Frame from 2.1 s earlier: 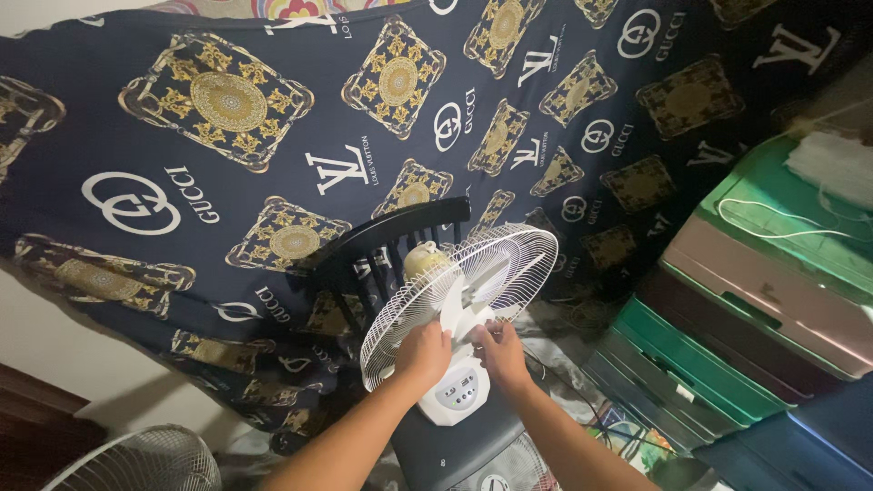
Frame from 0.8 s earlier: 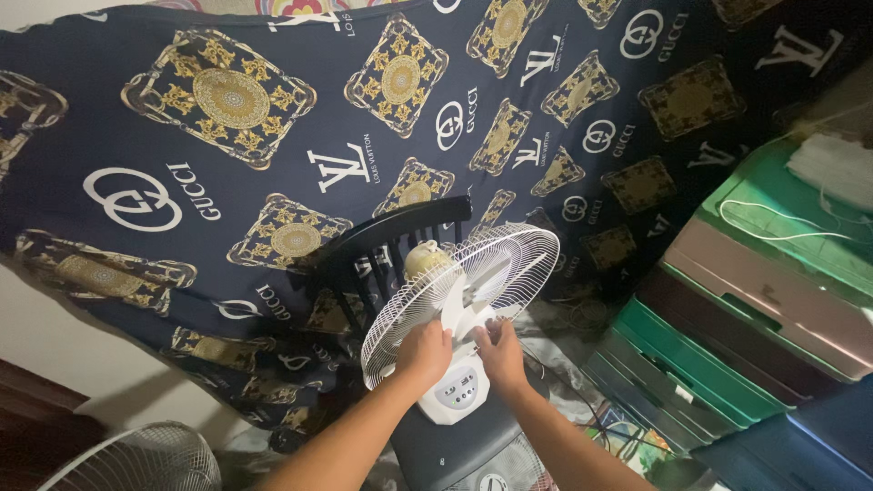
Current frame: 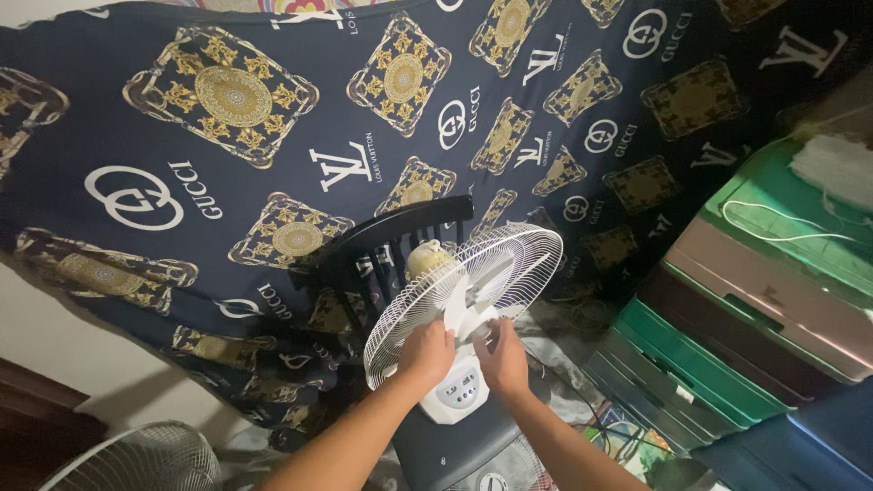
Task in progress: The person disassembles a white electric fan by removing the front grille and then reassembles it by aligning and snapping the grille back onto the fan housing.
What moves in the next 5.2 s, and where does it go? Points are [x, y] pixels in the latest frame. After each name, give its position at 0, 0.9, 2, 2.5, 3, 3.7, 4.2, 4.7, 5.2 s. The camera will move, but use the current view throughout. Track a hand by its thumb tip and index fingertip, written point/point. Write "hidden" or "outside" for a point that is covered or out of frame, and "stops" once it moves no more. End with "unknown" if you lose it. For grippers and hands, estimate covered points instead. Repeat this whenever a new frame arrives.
right hand: [473, 337]/[492, 325] [485, 322]/[494, 324] [476, 331]/[494, 322] stops

